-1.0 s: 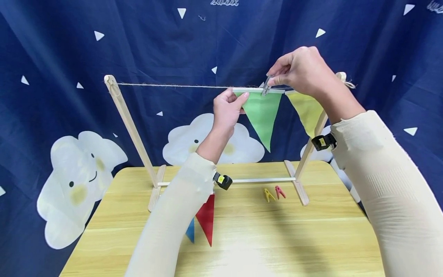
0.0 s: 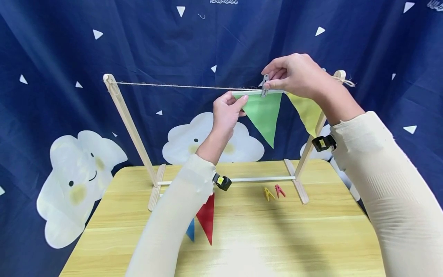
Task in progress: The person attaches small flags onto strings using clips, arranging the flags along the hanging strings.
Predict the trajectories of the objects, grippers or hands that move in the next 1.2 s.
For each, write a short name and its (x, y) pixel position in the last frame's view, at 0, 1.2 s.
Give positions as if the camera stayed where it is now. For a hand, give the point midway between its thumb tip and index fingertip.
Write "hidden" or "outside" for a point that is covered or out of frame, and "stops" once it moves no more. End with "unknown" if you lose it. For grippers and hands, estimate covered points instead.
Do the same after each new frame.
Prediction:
right hand: (263, 79) (275, 78)

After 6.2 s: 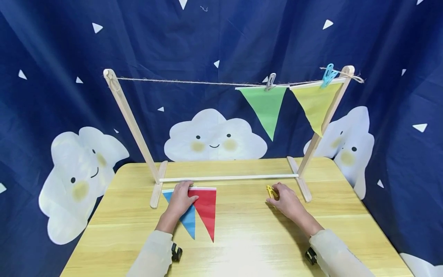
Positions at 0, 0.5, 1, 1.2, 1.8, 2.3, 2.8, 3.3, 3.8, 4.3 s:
red triangular flag: (206, 209) (206, 209) (206, 209) (207, 207) (207, 207) (207, 207) (207, 206) (207, 204) (208, 197) (206, 195)
yellow clip: (271, 192) (271, 192) (272, 192) (271, 192) (270, 191) (269, 193) (267, 190) (268, 187) (265, 182) (263, 173)
left hand: (194, 191) (195, 190) (194, 191) (193, 190) (191, 190) (191, 189) (192, 187) (191, 185) (192, 181) (191, 177)
right hand: (269, 195) (270, 195) (270, 197) (270, 197) (271, 197) (271, 197) (270, 194) (269, 190) (267, 185) (265, 174)

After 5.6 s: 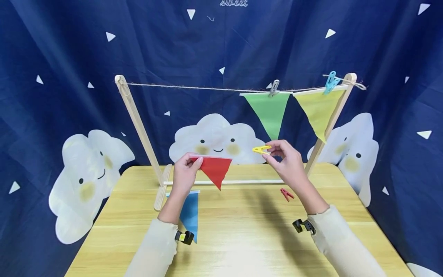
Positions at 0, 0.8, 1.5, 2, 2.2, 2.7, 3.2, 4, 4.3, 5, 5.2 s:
red triangular flag: (215, 169) (218, 155) (219, 143) (219, 135) (219, 131) (216, 123) (219, 117) stops
yellow clip: (262, 149) (260, 129) (253, 106) (250, 92) (245, 86) (236, 80) (232, 82) (226, 83) (224, 86) (223, 89) (222, 90)
left hand: (200, 158) (203, 140) (204, 126) (202, 115) (200, 111) (196, 104) (198, 96) stops
right hand: (264, 151) (263, 128) (256, 105) (253, 90) (248, 85) (237, 78) (232, 79) (225, 77) (223, 82) (220, 85) (221, 86)

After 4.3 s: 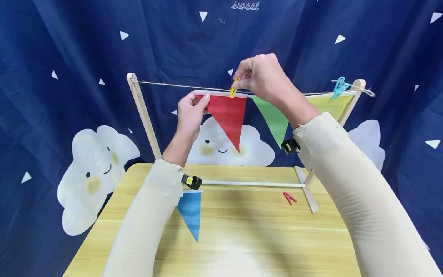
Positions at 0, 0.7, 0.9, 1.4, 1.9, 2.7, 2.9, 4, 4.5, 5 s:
left hand: (208, 93) (209, 93) (208, 94) (208, 96) (209, 97) (206, 99) (202, 101) (208, 133) (210, 144) (210, 157)
right hand: (233, 83) (230, 86) (230, 87) (229, 89) (228, 87) (231, 80) (235, 82) (260, 128) (269, 146) (276, 164)

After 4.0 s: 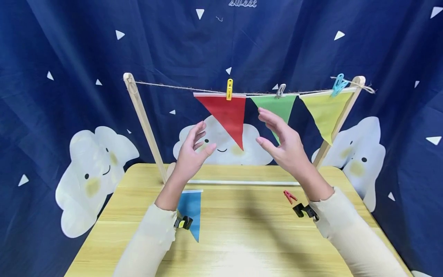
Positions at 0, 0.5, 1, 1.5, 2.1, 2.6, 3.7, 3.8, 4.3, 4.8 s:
left hand: (207, 133) (209, 144) (209, 157) (206, 168) (200, 180) (189, 185) (181, 193) (180, 194) (180, 195) (179, 197)
right hand: (259, 127) (268, 145) (276, 162) (280, 173) (285, 187) (286, 194) (289, 200) stops

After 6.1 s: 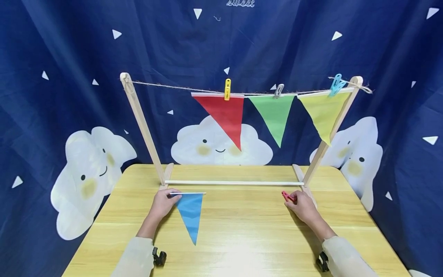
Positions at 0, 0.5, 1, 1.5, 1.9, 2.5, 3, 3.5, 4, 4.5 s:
blue triangular flag: (190, 213) (192, 210) (190, 208) (188, 204) (187, 199) (186, 189) (187, 180) (188, 175) (188, 168) (185, 160)
red clip: (288, 197) (287, 197) (284, 194) (278, 187) (270, 181) (260, 173) (251, 164) (248, 156) (242, 148) (236, 141)
left hand: (179, 196) (178, 194) (177, 191) (176, 189) (177, 183) (174, 175) (176, 168) (175, 161) (174, 153) (169, 145)
right hand: (287, 203) (287, 203) (285, 198) (279, 190) (271, 184) (261, 175) (254, 167) (249, 158) (244, 149) (238, 142)

